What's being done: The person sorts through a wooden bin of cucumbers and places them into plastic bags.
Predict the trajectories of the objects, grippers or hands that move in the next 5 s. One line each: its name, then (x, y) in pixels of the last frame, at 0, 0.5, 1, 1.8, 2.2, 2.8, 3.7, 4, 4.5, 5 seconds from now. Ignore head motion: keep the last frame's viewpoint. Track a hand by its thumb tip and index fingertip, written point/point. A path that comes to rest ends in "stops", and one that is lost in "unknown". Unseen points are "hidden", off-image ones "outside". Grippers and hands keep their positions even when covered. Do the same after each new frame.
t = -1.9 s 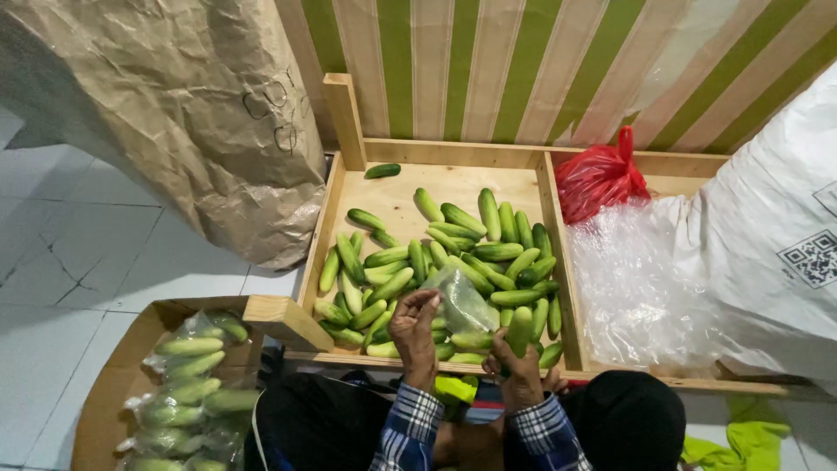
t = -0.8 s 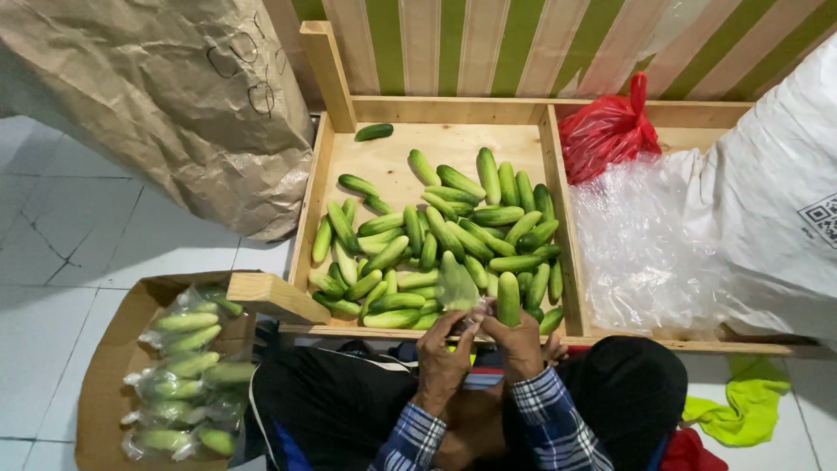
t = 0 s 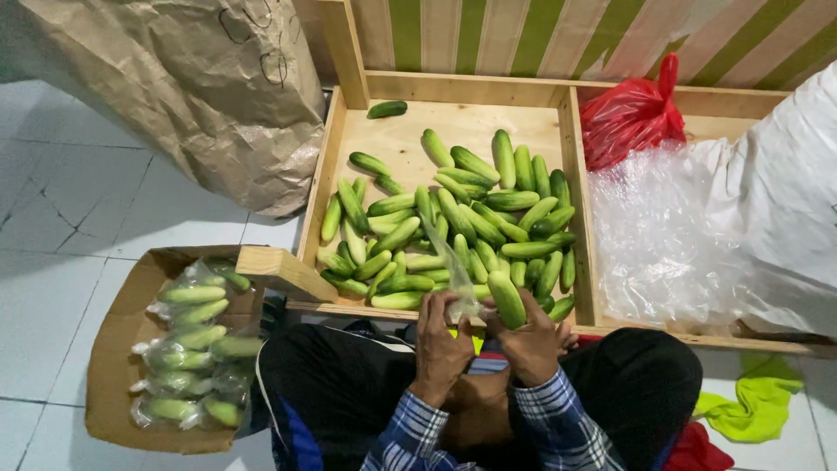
clear plastic bag: (458, 281) (472, 307) (482, 299) (485, 280) (477, 281) (501, 303) (489, 298) (476, 296) (483, 298) (485, 296)
pale green cucumber: (506, 300) (511, 305) (509, 298) (508, 316) (499, 298) (500, 308) (489, 302) (476, 300) (483, 304) (485, 300)
left hand: (462, 322)/(457, 300) (452, 319)/(452, 294) (470, 317)/(476, 306) (468, 281)/(470, 272) (505, 286)/(511, 284) (508, 290)/(514, 291) (480, 278)/(482, 270) (457, 270)/(484, 273) (475, 279)/(484, 269) (475, 287)/(474, 271)
right hand: (484, 309)/(494, 295) (490, 313)/(510, 304) (488, 303)/(508, 297) (507, 338)/(519, 300) (502, 314)/(512, 287) (507, 298)/(519, 267) (514, 296)/(499, 281) (504, 315)/(491, 275) (524, 292)/(501, 271) (510, 280)/(503, 271)

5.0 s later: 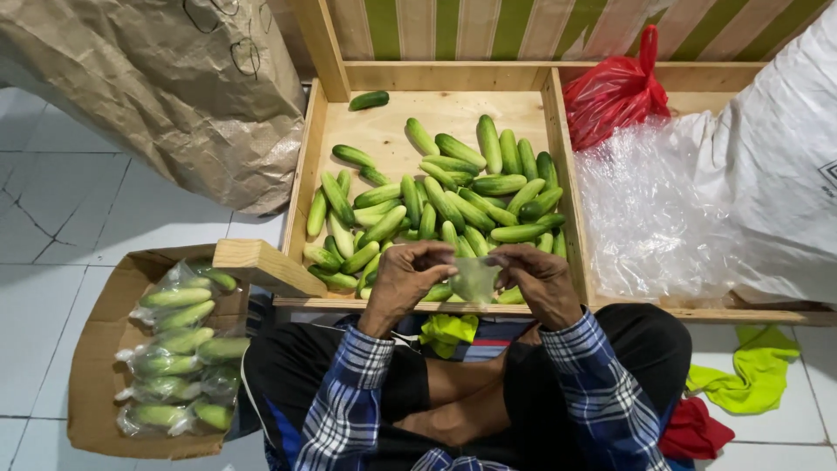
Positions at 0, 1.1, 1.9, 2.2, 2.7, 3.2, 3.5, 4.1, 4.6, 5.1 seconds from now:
clear plastic bag: (473, 279) (467, 267) (471, 270) (467, 275) (472, 286) (470, 295) (485, 289) (494, 298) (487, 301) (477, 315)
pale green cucumber: (473, 283) (467, 272) (471, 272) (467, 277) (470, 290) (469, 299) hidden hidden hidden hidden
left hand: (462, 270)/(460, 253) (452, 264)/(444, 253) (468, 260)/(462, 258) (472, 252)/(469, 251) (487, 272)/(488, 265) (487, 282)/(487, 272) (490, 279)/(488, 272) (493, 295)/(499, 279) (490, 290)/(491, 275) (494, 304)/(497, 284)
right hand: (498, 262)/(490, 252) (489, 257)/(489, 244) (482, 256)/(485, 246) (475, 265)/(476, 257) (482, 277)/(484, 258) (484, 282)/(491, 268) (494, 274)/(498, 267) (500, 286)/(506, 276) (504, 297)/(510, 281) (497, 313)/(495, 293)

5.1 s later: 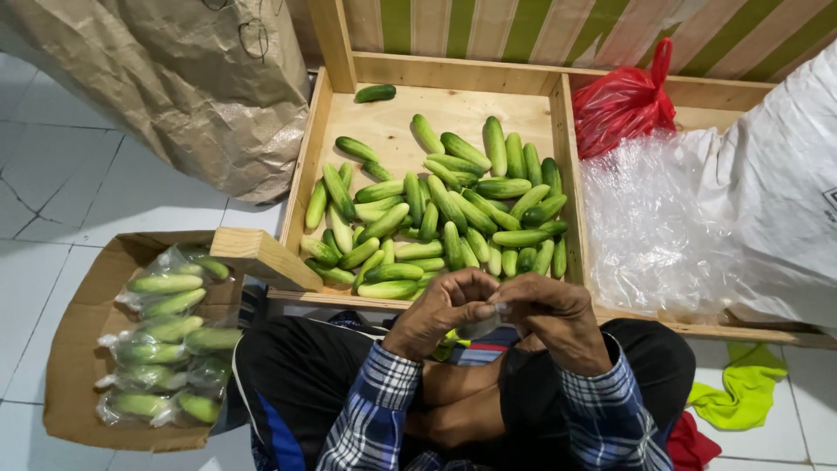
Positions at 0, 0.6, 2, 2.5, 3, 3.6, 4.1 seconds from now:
clear plastic bag: (481, 321) (483, 325) (484, 330) (487, 352) (466, 248) (473, 296) (471, 297)
pale green cucumber: hidden hidden hidden (483, 355) (463, 247) (472, 282) (469, 286)
left hand: (500, 310)/(504, 290) (491, 307)/(492, 316) (492, 305)/(487, 311) (496, 312)/(492, 320) (424, 251)/(431, 244) (458, 325)/(482, 321) (457, 326)/(468, 333)
right hand: (502, 319)/(502, 299) (507, 304)/(506, 291) (501, 313)/(499, 302) (499, 316)/(498, 309) (487, 247)/(493, 238) (478, 359)/(478, 353) (476, 369)/(475, 365)

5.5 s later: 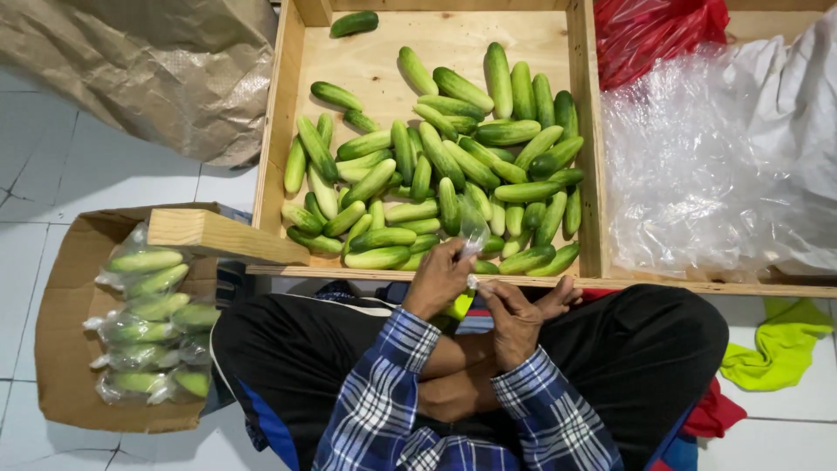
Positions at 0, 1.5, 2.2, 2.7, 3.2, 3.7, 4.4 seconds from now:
clear plastic bag: (472, 238) (434, 256) (440, 247) (444, 243) (454, 242) (454, 245) (439, 256)
pale green cucumber: (471, 222) (437, 262) (444, 244) (445, 241) (454, 241) (454, 242) (440, 252)
left hand: (476, 259)/(476, 259) (423, 256)/(426, 251) (424, 267)/(425, 274) (424, 271)/(423, 275) (429, 273)/(426, 268) (424, 277)/(429, 273) (430, 273)/(428, 269)
right hand: (478, 291)/(480, 287) (430, 249)/(438, 231) (430, 263)/(435, 248) (433, 274)/(422, 269) (429, 280)/(428, 270) (439, 280)/(434, 272) (432, 282)/(429, 274)

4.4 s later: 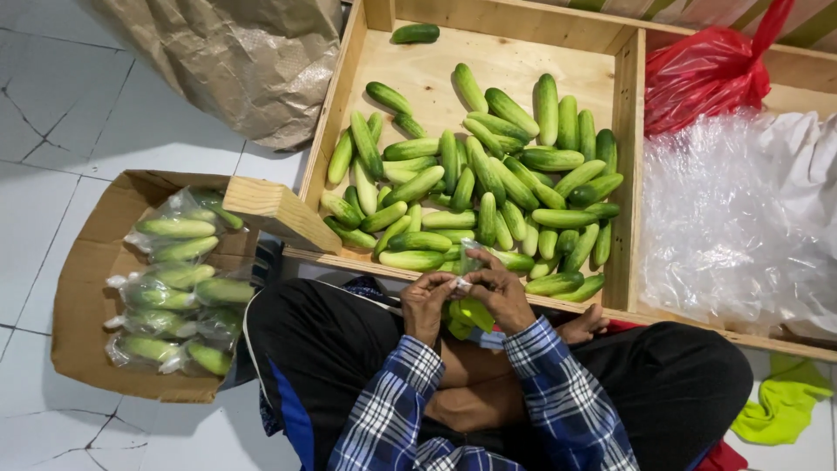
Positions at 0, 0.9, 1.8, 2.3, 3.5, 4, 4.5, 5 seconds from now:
clear plastic bag: (469, 266) (469, 264) (466, 265) (463, 263) (248, 295) (248, 280) (232, 257) (240, 252)
pale green cucumber: (471, 262) (470, 260) (468, 260) (464, 256) (246, 294) (252, 284) (233, 257) (240, 249)
left hand: (456, 281)/(454, 277) (459, 283)/(461, 285) (455, 288)/(456, 290) (454, 290)/(454, 292) (188, 308)/(189, 300) (214, 272)/(214, 274) (236, 262)/(242, 271) (217, 269)/(213, 290)
right hand: (462, 290)/(459, 281) (464, 284)/(462, 283) (470, 285)/(460, 271) (465, 286)/(453, 272) (279, 307)/(272, 269) (254, 265)/(238, 261) (235, 269)/(239, 256) (241, 309)/(242, 292)

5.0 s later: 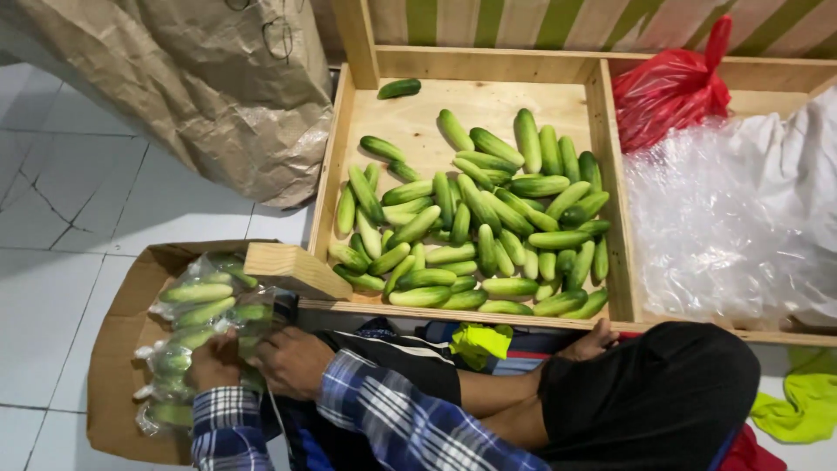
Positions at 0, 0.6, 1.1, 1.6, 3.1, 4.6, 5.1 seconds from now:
green cucumber: (487, 249) (487, 249) (482, 245) (475, 257) (507, 310) (559, 353) (572, 353)
neon yellow cloth: (480, 343) (480, 343) (480, 343) (480, 343) (490, 366) (546, 310) (563, 307)
left hand: (232, 333)/(229, 354) (405, 309)/(408, 302) (461, 262)/(455, 250) (475, 262)/(467, 250) (475, 302)/(476, 278) (508, 309)/(514, 286) (511, 301)/(521, 288)
right hand: (259, 372)/(258, 356) (482, 268)/(491, 259) (474, 265)/(485, 249) (471, 276)/(476, 258) (508, 368)/(523, 336) (564, 341)/(576, 319) (570, 326)/(587, 308)

